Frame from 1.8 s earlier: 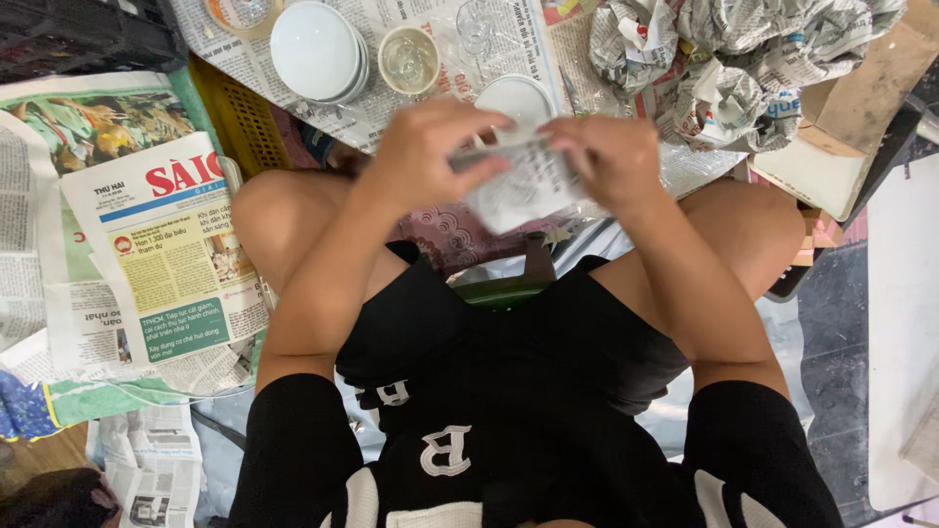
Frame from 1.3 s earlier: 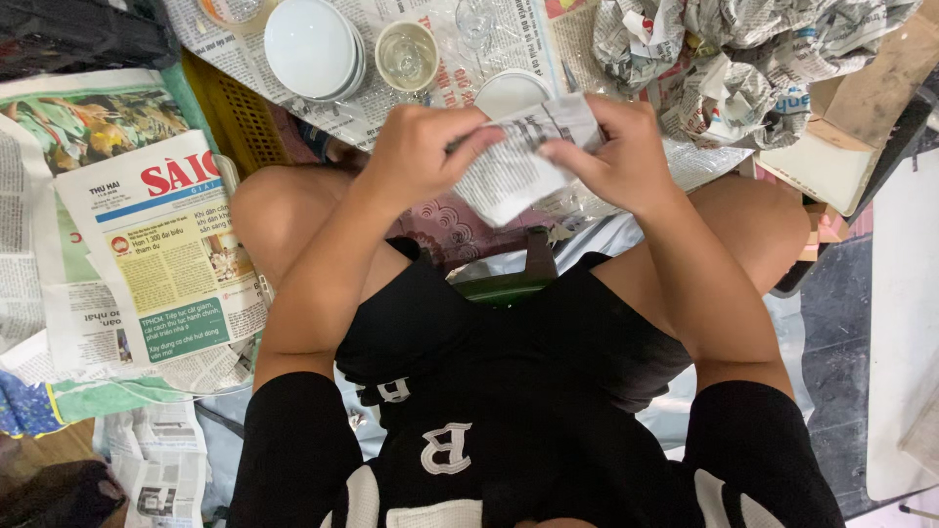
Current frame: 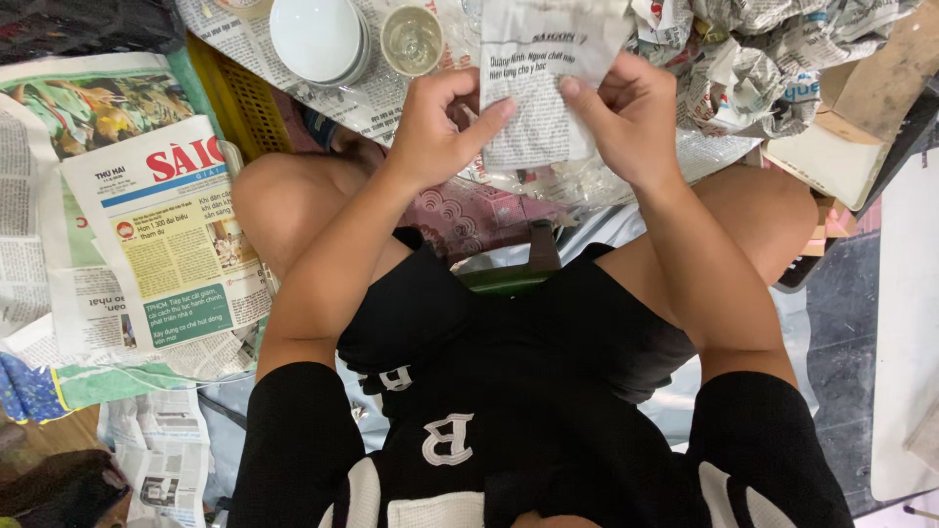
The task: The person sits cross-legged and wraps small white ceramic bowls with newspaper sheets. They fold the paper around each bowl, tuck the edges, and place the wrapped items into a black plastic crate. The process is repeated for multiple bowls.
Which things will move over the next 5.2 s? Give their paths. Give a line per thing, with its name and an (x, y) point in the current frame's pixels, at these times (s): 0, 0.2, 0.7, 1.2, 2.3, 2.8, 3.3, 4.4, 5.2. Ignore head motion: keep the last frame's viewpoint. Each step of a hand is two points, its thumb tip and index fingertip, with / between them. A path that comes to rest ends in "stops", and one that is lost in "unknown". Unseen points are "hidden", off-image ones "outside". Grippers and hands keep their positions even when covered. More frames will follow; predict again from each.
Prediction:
newspaper piece with blue headline: (543, 82) (537, 99) (527, 103) (512, 106) (534, 114) (530, 133) (530, 105) (432, 111) hidden
left hand: (506, 100)/(502, 102) (499, 95)/(489, 103) (462, 83)/(474, 99) (493, 93)/(488, 82) (491, 103)/(500, 87) (513, 135)/(489, 132) (517, 106)/(509, 100) (396, 111)/(391, 95) outside
right hand: (565, 84)/(564, 62) (567, 86)/(567, 67) (586, 90)/(580, 49) (535, 108)/(538, 93) (575, 66)/(569, 73) (556, 87)/(560, 86) (552, 105)/(550, 68) (452, 126)/(450, 103) (334, 206)/(306, 125)

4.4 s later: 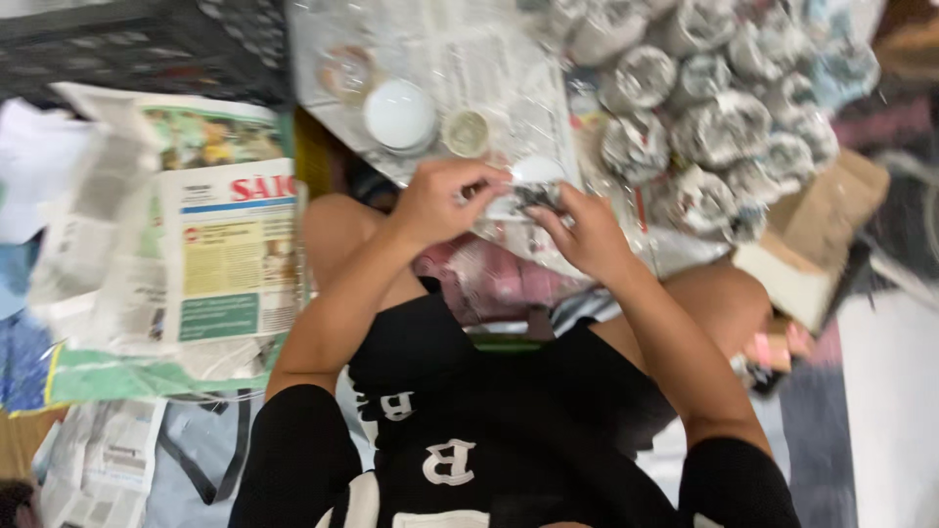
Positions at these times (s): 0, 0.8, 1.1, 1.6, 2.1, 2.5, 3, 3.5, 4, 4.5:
crumpled newspaper sheet with red SAIGON masthead: (632, 145) (632, 145) (632, 145) (632, 145) (632, 145) (632, 145) (708, 169) (722, 132) (649, 164) (657, 154)
left hand: (505, 190)/(506, 178) outside outside outside outside (611, 141)/(641, 106) (616, 208)/(645, 169) (618, 206)/(635, 179) (595, 184)/(617, 193) (556, 155)/(590, 158)
right hand: (533, 214)/(535, 198) (440, 241)/(448, 179) (417, 263)/(422, 203) (417, 261)/(421, 203) (433, 247)/(431, 199) (586, 238)/(581, 222) (661, 207)/(693, 176) (696, 169)/(706, 156) (611, 212)/(644, 176) (712, 160)/(744, 135)

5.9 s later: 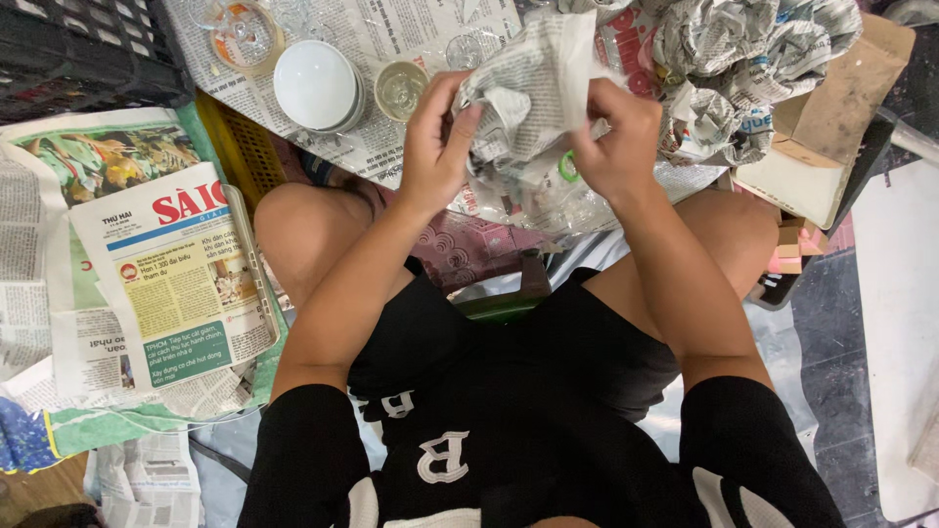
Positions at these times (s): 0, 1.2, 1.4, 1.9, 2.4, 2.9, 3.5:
crumpled newspaper sheet with red SAIGON masthead: (525, 103) (486, 185) (483, 225) (516, 187) (487, 180) (502, 145) (498, 191)
left hand: (474, 102)/(484, 83) (440, 113)/(455, 112) (448, 131)/(486, 133) (459, 149)/(458, 158) (416, 119)/(406, 94) (432, 134)/(425, 113) (437, 161)/(430, 154)
right hand: (574, 101)/(575, 100) (527, 164)/(542, 91) (528, 167)/(535, 144) (641, 97)/(618, 90) (549, 135)/(544, 117) (572, 109)/(568, 94) (581, 117)/(582, 116)

